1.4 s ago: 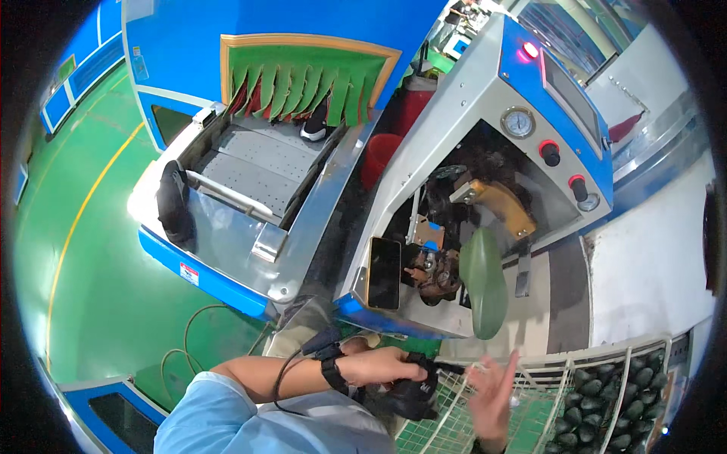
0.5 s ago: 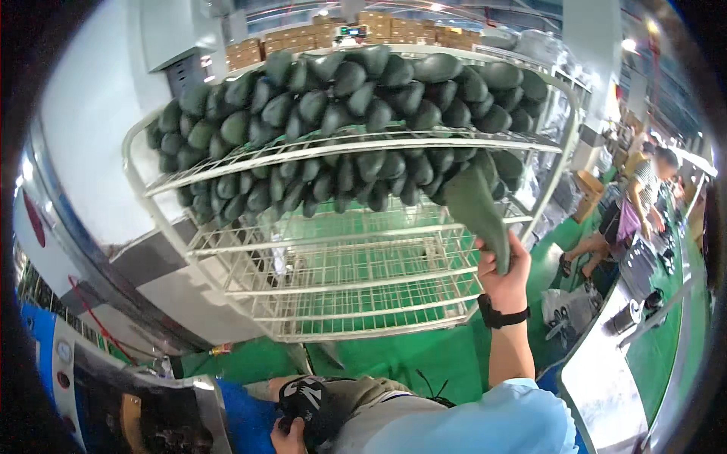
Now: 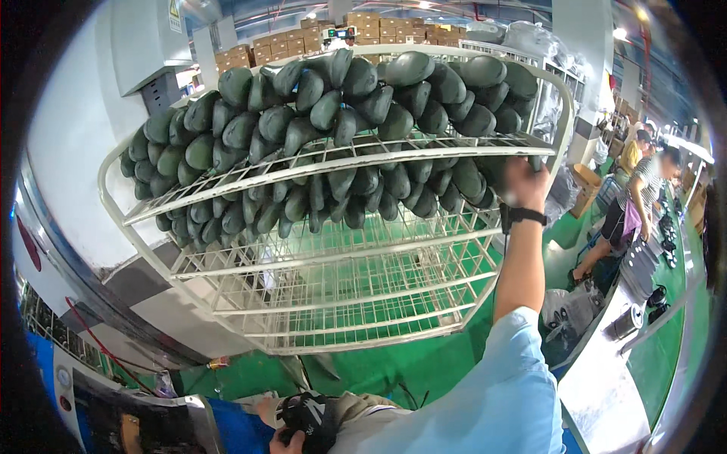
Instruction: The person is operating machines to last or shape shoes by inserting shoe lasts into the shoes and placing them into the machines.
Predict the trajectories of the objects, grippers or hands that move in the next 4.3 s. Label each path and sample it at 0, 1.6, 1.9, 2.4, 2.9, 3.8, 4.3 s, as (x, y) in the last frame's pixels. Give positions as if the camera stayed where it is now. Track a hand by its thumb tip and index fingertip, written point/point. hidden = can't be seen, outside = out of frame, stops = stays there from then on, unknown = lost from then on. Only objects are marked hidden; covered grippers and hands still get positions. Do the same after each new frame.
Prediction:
black sneaker with white logo: (307, 420) (299, 432) outside hidden outside hidden hidden
left hand: (301, 431)/(295, 426) (296, 453)/(287, 447) outside unknown
right hand: (537, 156)/(526, 148) (481, 170)/(484, 159) (291, 336)/(289, 331) (240, 437)/(241, 435) outside (279, 447)/(279, 441) outside

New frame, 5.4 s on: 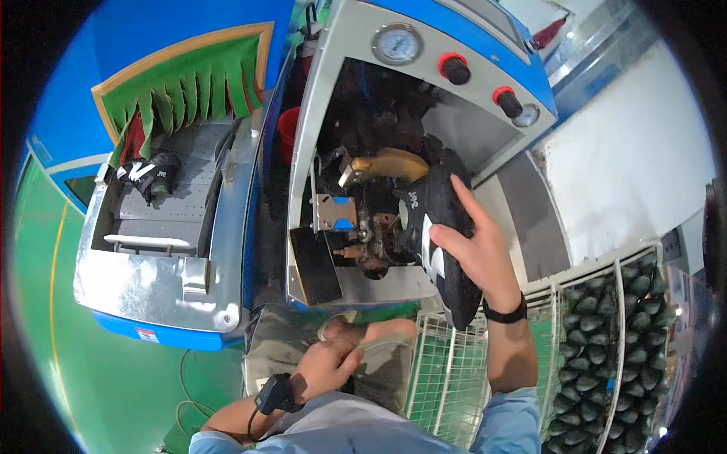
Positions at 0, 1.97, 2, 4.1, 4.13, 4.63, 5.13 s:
black sneaker with white logo: (445, 236) (341, 373) (344, 375) (100, 271) stops
green shoe last: (403, 212) (461, 341) (464, 351) hidden hidden hidden hidden
black sneaker with white logo: (150, 176) (150, 176) (150, 176) (150, 176) (150, 176) (156, 173) (208, 280)
left hand: (359, 354)/(350, 357) (332, 370)/(328, 364) (334, 372)/(331, 364) (108, 305)/(100, 305) (106, 307)/(99, 309) (157, 151)/(139, 175) (160, 244)/(200, 241)
right hand: (435, 232)/(453, 182) (466, 371)/(483, 337) (463, 381)/(480, 351) (542, 365)/(541, 361) (542, 365)/(541, 361) (430, 362)/(430, 354) (315, 366)/(324, 308)

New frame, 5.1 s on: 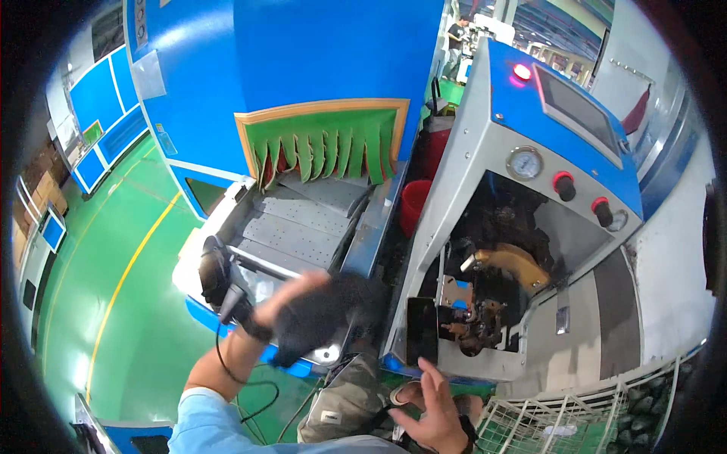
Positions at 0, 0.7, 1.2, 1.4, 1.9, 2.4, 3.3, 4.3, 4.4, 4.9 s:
black sneaker with white logo: (216, 272) (216, 272) (216, 272) (216, 272) (216, 272) (216, 272) (216, 272) (216, 272) (209, 265) (158, 371)
black sneaker with white logo: (327, 316) (451, 441) (532, 326) (521, 323) (525, 307) (517, 392) (428, 436) (288, 282) (244, 265) (180, 379)
green shoe last: hidden (433, 412) (507, 300) (508, 302) (511, 308) (514, 313) (607, 446) hidden hidden hidden
left hand: (301, 274)/(334, 283) (417, 444)/(419, 426) (465, 369)/(454, 382) (465, 352)/(457, 369) (465, 362)/(467, 370) (466, 393)/(477, 396) (420, 436)/(426, 424) (248, 317)/(243, 308) (233, 296)/(224, 291) (180, 410)/(167, 409)
right hand: (395, 411)/(424, 366) (466, 435)/(450, 418) (527, 329)/(554, 284) (511, 313)/(529, 265) (522, 301)/(542, 259) (493, 426)/(522, 406) outside outside outside/(567, 446) (442, 409)/(443, 396)

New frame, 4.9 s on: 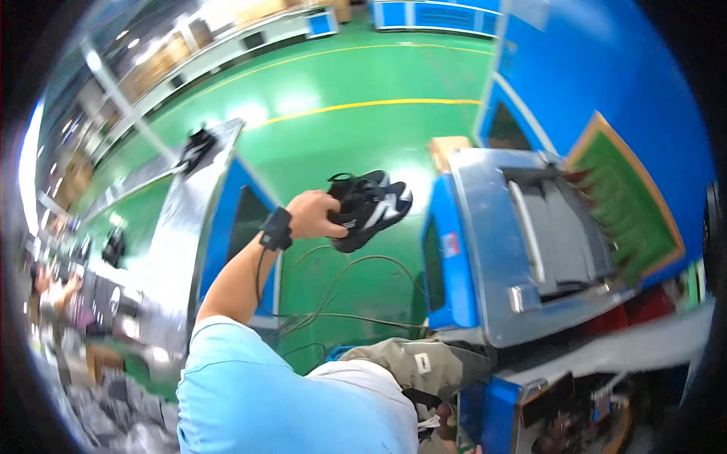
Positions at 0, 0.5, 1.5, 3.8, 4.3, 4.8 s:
black sneaker with white logo: (358, 188) (122, 249) hidden hidden hidden hidden
black sneaker with white logo: (373, 216) (129, 255) hidden hidden hidden hidden
left hand: (339, 231)/(327, 217) (149, 206)/(142, 208) (490, 279)/(501, 267) (498, 292)/(509, 277) (499, 291)/(509, 275) (494, 283)/(504, 266)
right hand: (469, 453)/(478, 447) (463, 424)/(470, 417) outside unknown

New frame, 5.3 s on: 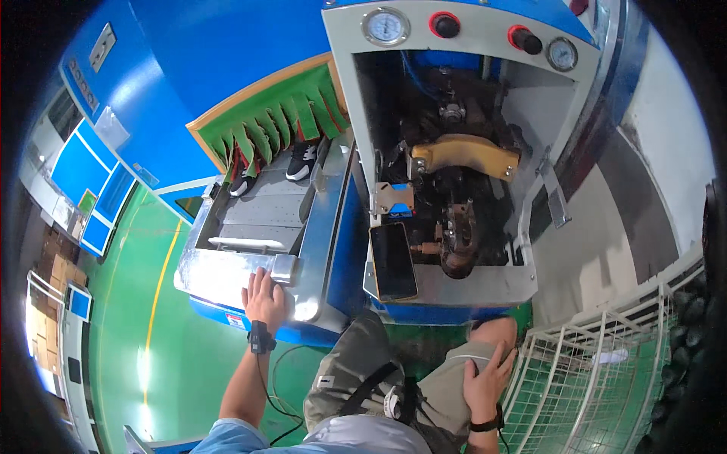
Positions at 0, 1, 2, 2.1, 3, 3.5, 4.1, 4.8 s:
black sneaker with white logo: (302, 159) (307, 161) (293, 275) (334, 331) (500, 313) (517, 213) (492, 232) (490, 340)
green shoe last: hidden hidden hidden hidden (477, 269) hidden hidden (470, 312)
left hand: (276, 288)/(268, 273) (307, 164)/(297, 159) (308, 323)/(313, 299) (327, 356)/(340, 331) (368, 332)/(394, 349) (428, 365)/(427, 366) (422, 356)/(418, 357) (431, 373)/(436, 352)
right hand: (473, 363)/(506, 341) (483, 368)/(513, 351) (438, 367)/(476, 349) (382, 391)/(432, 350) (540, 321)/(526, 257) (495, 206)/(495, 151) (483, 262)/(501, 194) (505, 344)/(502, 303)

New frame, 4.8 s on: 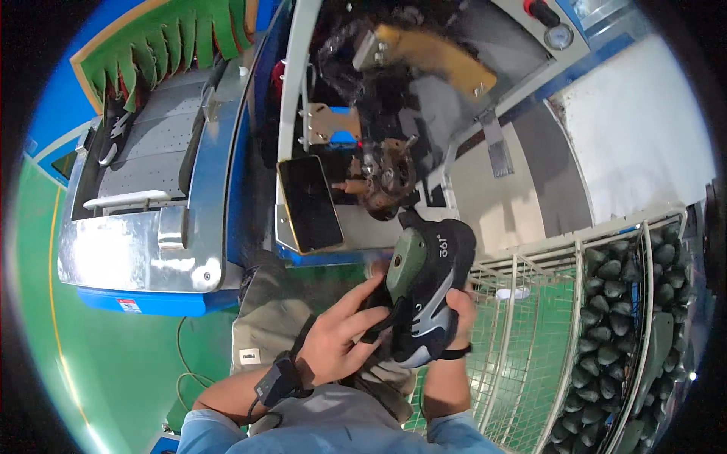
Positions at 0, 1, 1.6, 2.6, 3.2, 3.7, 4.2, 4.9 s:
black sneaker with white logo: (432, 289) (443, 147) (447, 211) (358, 307) (417, 351) (404, 357) (410, 355) (399, 351)
green shoe last: (406, 261) hidden (426, 114) (552, 383) outside outside outside outside
left hand: (381, 334)/(383, 311) (357, 307)/(357, 305) (371, 319)/(367, 312) (329, 290)/(332, 281) (402, 350)/(399, 330) (383, 364)/(384, 343) (379, 368)/(382, 354) (366, 369)/(371, 347)
right hand: (451, 293)/(436, 249) (433, 128)/(451, 75) (418, 253)/(456, 207) (533, 417)/(541, 385) outside outside outside outside

